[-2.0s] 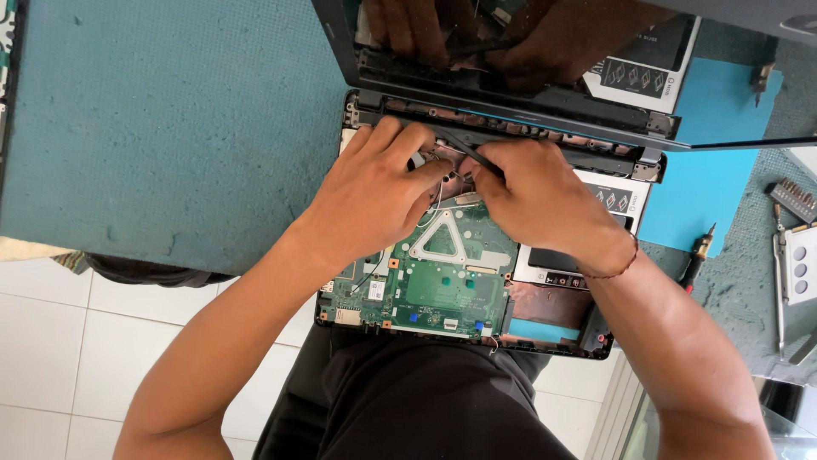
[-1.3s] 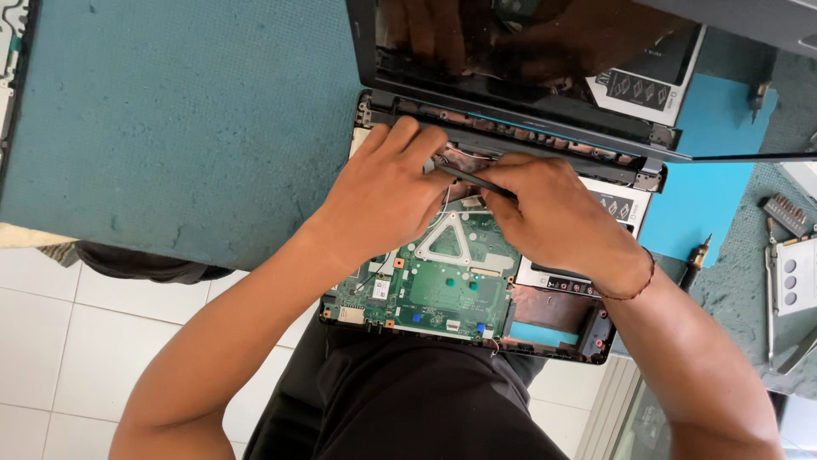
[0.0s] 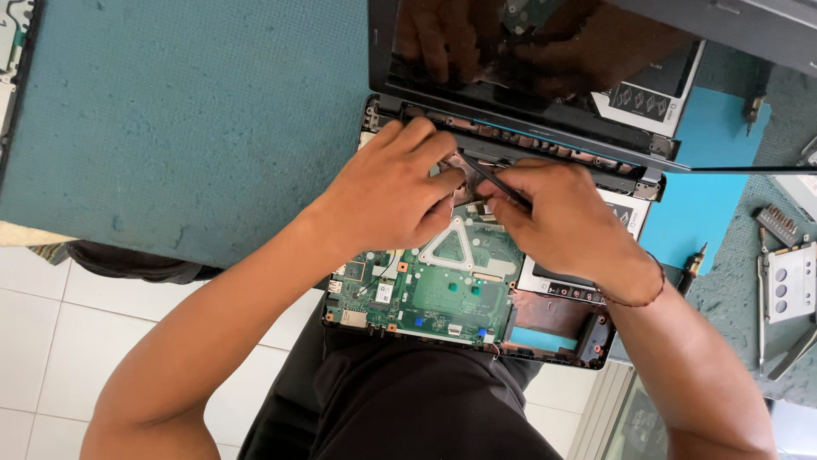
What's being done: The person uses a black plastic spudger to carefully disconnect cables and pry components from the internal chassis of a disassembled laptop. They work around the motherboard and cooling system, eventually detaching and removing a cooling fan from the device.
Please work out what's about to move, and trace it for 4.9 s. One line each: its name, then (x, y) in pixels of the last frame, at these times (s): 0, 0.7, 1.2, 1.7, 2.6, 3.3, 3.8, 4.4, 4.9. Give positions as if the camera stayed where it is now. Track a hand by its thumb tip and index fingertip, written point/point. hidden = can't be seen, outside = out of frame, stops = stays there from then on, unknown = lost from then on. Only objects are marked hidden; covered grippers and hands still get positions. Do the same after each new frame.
black plastic spudger: (495, 181) (686, 194) (530, 191) (529, 185) (529, 183) (533, 177) stops
left hand: (450, 197)/(450, 175) (446, 231)/(450, 198) (446, 219)/(440, 219) (424, 194)/(418, 196) (421, 207)/(420, 216) (429, 181)/(433, 181) (441, 201)/(450, 197) (419, 206)/(424, 211) (413, 233)/(412, 223)
right hand: (492, 201)/(483, 200) (695, 191)/(637, 179) (511, 185)/(500, 178) (508, 180)/(498, 173) (508, 179)/(501, 179) (516, 170)/(504, 169) (513, 169)/(503, 167) (510, 163)/(497, 165) (519, 167)/(502, 166)

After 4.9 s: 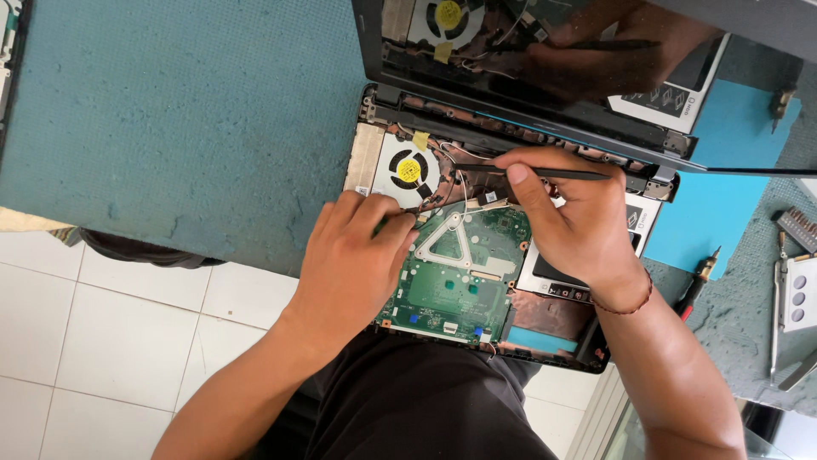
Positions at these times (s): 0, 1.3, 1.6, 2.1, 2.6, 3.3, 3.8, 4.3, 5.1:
black plastic spudger: (531, 171) (528, 170) (523, 175) (522, 179) (524, 178) (523, 173) (522, 173) (520, 168) (507, 167)
left hand: (408, 230)/(407, 220) (380, 207)/(409, 200) (403, 205)/(428, 204) (397, 200)/(408, 215) (406, 195)/(410, 227) (417, 200)/(417, 226) (414, 203)/(417, 226) (410, 203)/(413, 229) (419, 210)/(422, 230)
right hand: (518, 165)/(501, 163) (509, 161)/(495, 159) (503, 169)/(494, 167) (500, 172)/(491, 169) (503, 168)/(493, 168) (504, 162)/(492, 163) (499, 161)/(494, 165) (497, 157)/(493, 161) (477, 159)/(483, 165)

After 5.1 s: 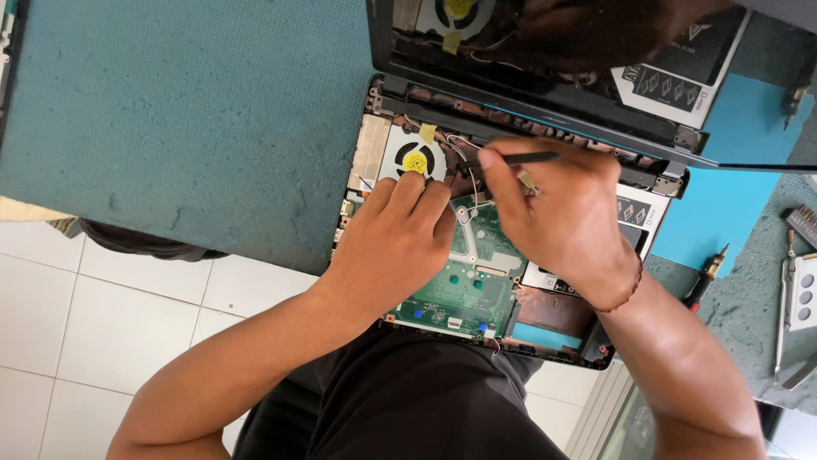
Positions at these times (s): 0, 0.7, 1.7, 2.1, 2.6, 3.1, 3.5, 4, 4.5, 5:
black plastic spudger: (517, 158) (465, 143) (531, 157) (685, 196) (572, 189) (509, 192) (517, 194) (504, 195) (507, 189) (509, 196)
left hand: (426, 202)/(429, 223) (446, 195)/(458, 179) (428, 215)/(434, 209) (387, 205)/(412, 210) (390, 228)/(430, 205) (405, 222)/(424, 207) (420, 211)/(422, 213) (413, 209)/(422, 207) (413, 211)/(423, 209) (415, 209)/(431, 205)
right hand: (487, 150)/(493, 157) (445, 156)/(471, 162) (495, 156)/(501, 163) (667, 195)/(599, 201) (549, 195)/(517, 188) (478, 188)/(475, 193) (487, 190)/(481, 189) (473, 193)/(472, 187) stops

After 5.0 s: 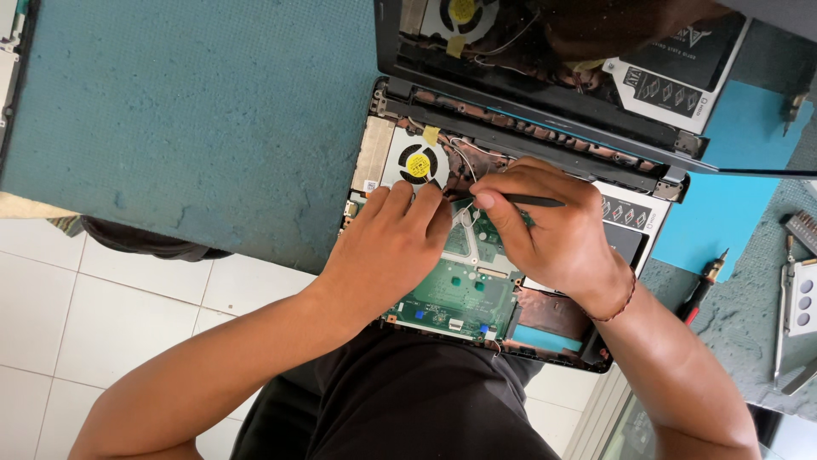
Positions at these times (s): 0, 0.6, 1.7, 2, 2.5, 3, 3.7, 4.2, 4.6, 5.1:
black plastic spudger: (513, 198) (518, 247) (516, 220) (509, 229) (549, 229) (510, 222) (508, 212) (565, 217) (552, 222) (476, 249)
thin black and white antenna wires: (463, 175) (468, 179) (465, 181) (464, 180) (459, 184) (456, 187) (456, 191) (456, 187) (453, 187) (449, 184)
left hand: (419, 210)/(434, 207) (427, 210)/(439, 202) (391, 215)/(406, 210) (389, 219)/(402, 221) (398, 222)/(399, 220) (400, 217)/(397, 224) (394, 216)/(401, 218) (386, 204)/(390, 211) (378, 217)/(388, 206) (365, 209)/(382, 202)
right hand: (483, 193)/(476, 192) (493, 243)/(486, 224) (481, 214)/(480, 210) (472, 219)/(469, 215) (504, 219)/(498, 211) (485, 216)/(470, 218) (488, 209)/(470, 199) (545, 213)/(525, 199) (523, 219)/(507, 207) (438, 238)/(429, 225)

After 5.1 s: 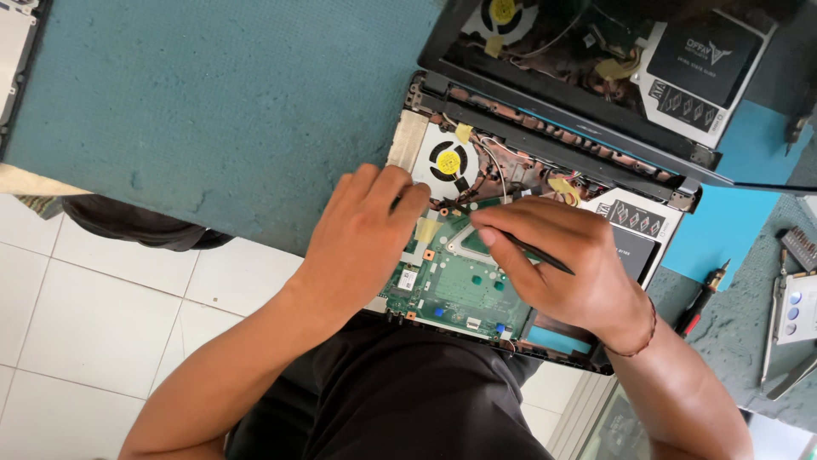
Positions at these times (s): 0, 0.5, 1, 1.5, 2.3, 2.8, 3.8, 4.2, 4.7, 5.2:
black plastic spudger: (523, 247) (512, 241) (502, 243) (509, 236) (507, 216) (526, 237) (534, 243) (530, 238) hidden hidden
left hand: (397, 202)/(417, 196) (410, 190)/(425, 190) (411, 201)/(420, 202) (418, 203)/(443, 197) (392, 206)/(430, 207) (433, 207)/(432, 214) (405, 213)/(431, 210) (415, 205)/(428, 214) (446, 217)/(438, 205) (401, 196)/(411, 176)
right hand: (485, 234)/(475, 220) (489, 235)/(480, 224) (477, 239)/(469, 228) (474, 227)/(469, 217) (470, 204)/(465, 215) (486, 227)/(478, 217) (489, 240)/(476, 222) (491, 235)/(480, 221) (561, 197)/(553, 207) (499, 162)/(467, 165)

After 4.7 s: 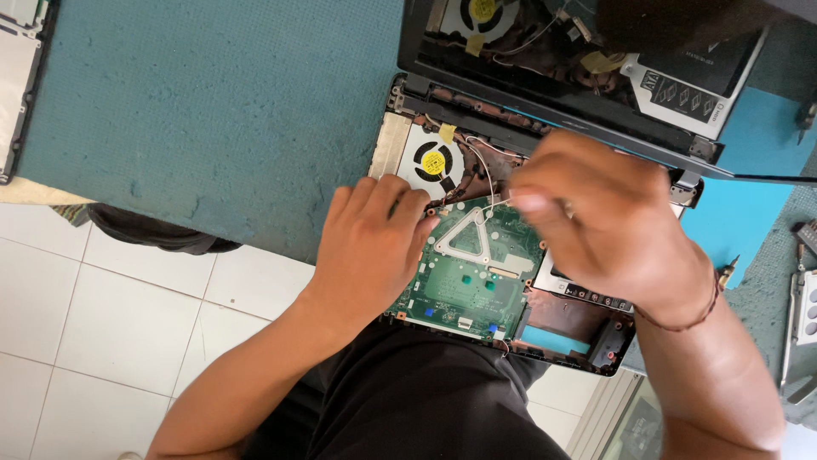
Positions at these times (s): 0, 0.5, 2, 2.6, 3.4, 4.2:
black plastic spudger: hidden hidden (481, 169) (506, 141) (502, 145) (517, 116)
silver cooling fan with yellow label: (431, 162) (431, 162) (429, 163) (431, 163) (437, 168) (382, 143)
left hand: (429, 217)/(420, 206) (383, 198)/(391, 177) (396, 199)/(402, 171) (405, 190)/(403, 188) (383, 174)/(399, 163) (354, 171)/(374, 162)
right hand: (521, 196)/(520, 205) (481, 162)/(448, 165) (460, 185)/(471, 199) (465, 171)/(463, 170) (479, 170)/(477, 184) (471, 149)/(468, 165)

